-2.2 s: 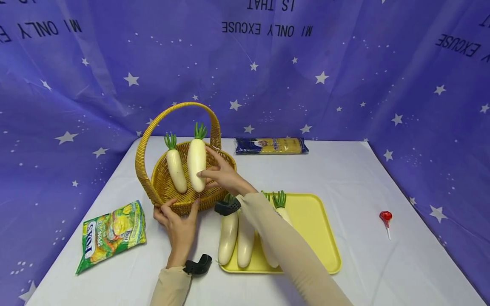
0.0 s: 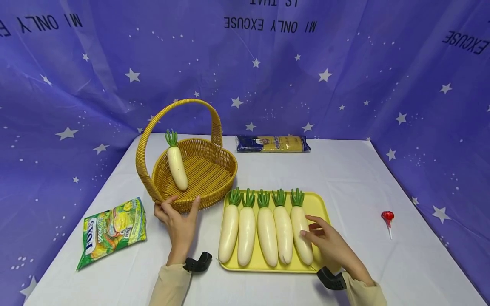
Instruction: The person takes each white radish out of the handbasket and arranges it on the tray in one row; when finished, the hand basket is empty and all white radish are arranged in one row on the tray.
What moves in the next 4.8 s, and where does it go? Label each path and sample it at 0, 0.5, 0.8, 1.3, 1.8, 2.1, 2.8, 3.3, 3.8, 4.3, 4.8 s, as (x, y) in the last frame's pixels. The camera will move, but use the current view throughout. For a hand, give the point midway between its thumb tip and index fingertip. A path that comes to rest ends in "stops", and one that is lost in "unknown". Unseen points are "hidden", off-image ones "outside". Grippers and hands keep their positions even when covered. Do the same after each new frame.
white radish with green top: (177, 166) (177, 166) (177, 166) (177, 166) (177, 166) (177, 166) (177, 166) (175, 166) (175, 166) (170, 166) (188, 156)
right hand: (302, 224) (299, 213) (293, 204) (258, 179) (210, 151) (195, 151) (186, 161) (178, 169) (176, 170) (173, 168) (193, 159)

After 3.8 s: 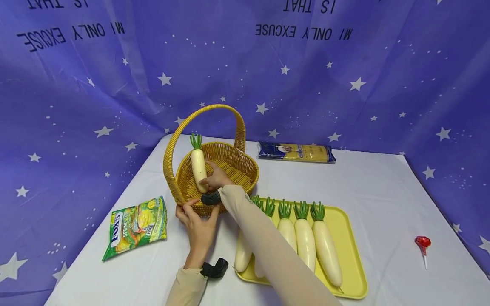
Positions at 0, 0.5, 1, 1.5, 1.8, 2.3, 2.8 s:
white radish with green top: (199, 168) (194, 168) (213, 160) (274, 172) (316, 195) (344, 233) (345, 244)
right hand: (200, 172) (196, 170) (217, 162) (279, 174) (322, 198) (350, 236) (349, 246)

